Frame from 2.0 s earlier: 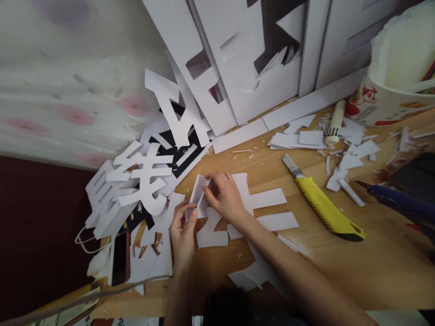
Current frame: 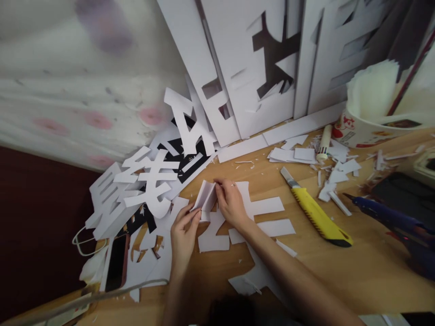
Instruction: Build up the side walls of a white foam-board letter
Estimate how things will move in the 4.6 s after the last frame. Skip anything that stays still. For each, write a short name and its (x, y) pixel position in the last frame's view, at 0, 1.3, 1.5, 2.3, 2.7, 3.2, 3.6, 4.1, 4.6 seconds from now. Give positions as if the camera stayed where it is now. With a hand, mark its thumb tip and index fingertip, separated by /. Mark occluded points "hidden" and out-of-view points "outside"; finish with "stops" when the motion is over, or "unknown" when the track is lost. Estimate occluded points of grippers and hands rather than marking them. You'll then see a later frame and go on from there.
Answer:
yellow utility knife: (315, 212) (315, 212) (315, 212) (305, 203) (321, 209) (298, 221) (289, 223) (253, 208) (248, 221)
white rectangular foam strip: (177, 210) (179, 211) (176, 211) (185, 237) (205, 231) (208, 228) (208, 227) (210, 230) (189, 258)
left hand: (198, 212)/(200, 208) (179, 219)/(173, 212) (179, 218)/(173, 210) (174, 244)/(181, 235) (196, 241)/(203, 232) (198, 241)/(207, 232) (198, 241)/(207, 229) (198, 241)/(203, 228) (215, 271)/(212, 247)

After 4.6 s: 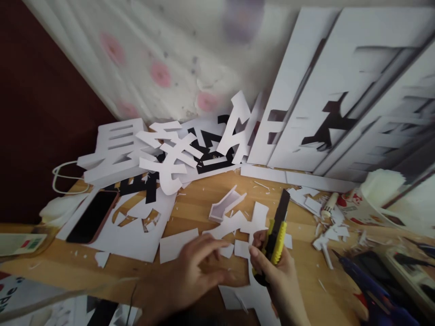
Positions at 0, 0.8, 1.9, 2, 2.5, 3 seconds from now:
yellow utility knife: (275, 237) (315, 269) (306, 259) (307, 259) (309, 260) (309, 264)
left hand: (230, 269)/(229, 245) (295, 297)/(282, 292) (295, 293)/(294, 287) (299, 297)/(304, 294) (284, 280)/(295, 288) (286, 261)/(275, 263)
right hand: (250, 245)/(258, 243) (289, 269)/(288, 262) (280, 259)/(283, 252) (281, 258)/(285, 251) (279, 257)/(287, 253) (323, 262)/(294, 247)

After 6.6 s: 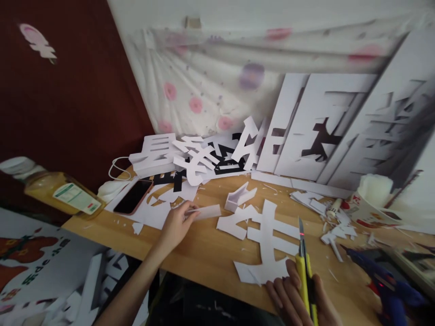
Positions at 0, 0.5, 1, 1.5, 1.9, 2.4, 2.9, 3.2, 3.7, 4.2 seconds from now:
yellow utility knife: (305, 273) (336, 306) (293, 274) (244, 260) (236, 250) (233, 247) stops
white rectangular foam strip: (205, 212) (225, 219) (222, 217) (229, 210) stops
left hand: (197, 212)/(198, 212) (217, 216)/(220, 215) (217, 216)/(219, 213) (220, 215)/(224, 211) (219, 213)/(224, 210) (219, 213)/(223, 210) (218, 214)/(223, 210) stops
right hand: (309, 270)/(300, 292) (335, 296)/(313, 300) (285, 270)/(289, 265) (242, 267)/(240, 254) (235, 255)/(230, 247) (232, 255)/(229, 241) (232, 253)/(229, 240) stops

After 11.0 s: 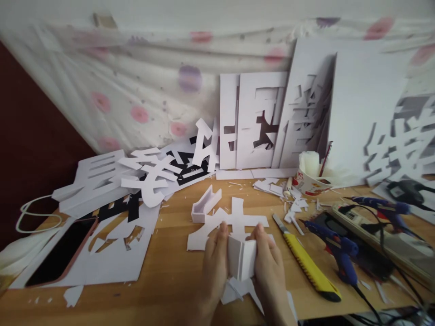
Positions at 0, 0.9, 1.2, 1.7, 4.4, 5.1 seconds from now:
white rectangular foam strip: (245, 259) (264, 257) (293, 263) (248, 239) (221, 306) (224, 293)
small white foam offcut: hidden (230, 240) (246, 197) (250, 190) stops
left hand: (227, 223)/(232, 241) (229, 231)/(229, 235) (249, 188)/(245, 188) (235, 236)/(235, 218) unknown
right hand: (259, 224)/(249, 246) (258, 243)/(258, 247) (312, 243)/(294, 254) (270, 245)/(267, 230) (215, 252)/(239, 288) (225, 253)/(242, 286)

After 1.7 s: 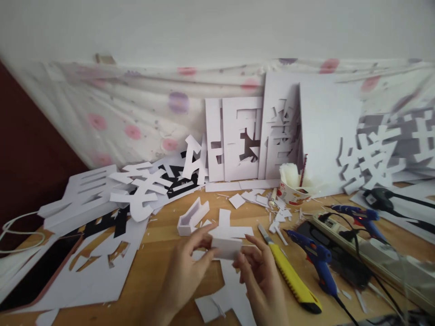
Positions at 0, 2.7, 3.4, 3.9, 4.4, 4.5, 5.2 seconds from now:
white rectangular foam strip: (226, 248) (194, 314) (200, 303) outside (202, 323) outside (206, 313)
right hand: (244, 252)/(246, 239) (192, 260)/(214, 296) (201, 261)/(219, 296) (197, 290)/(208, 318) (196, 267)/(214, 305) (194, 271)/(212, 308) (200, 263)/(211, 296)

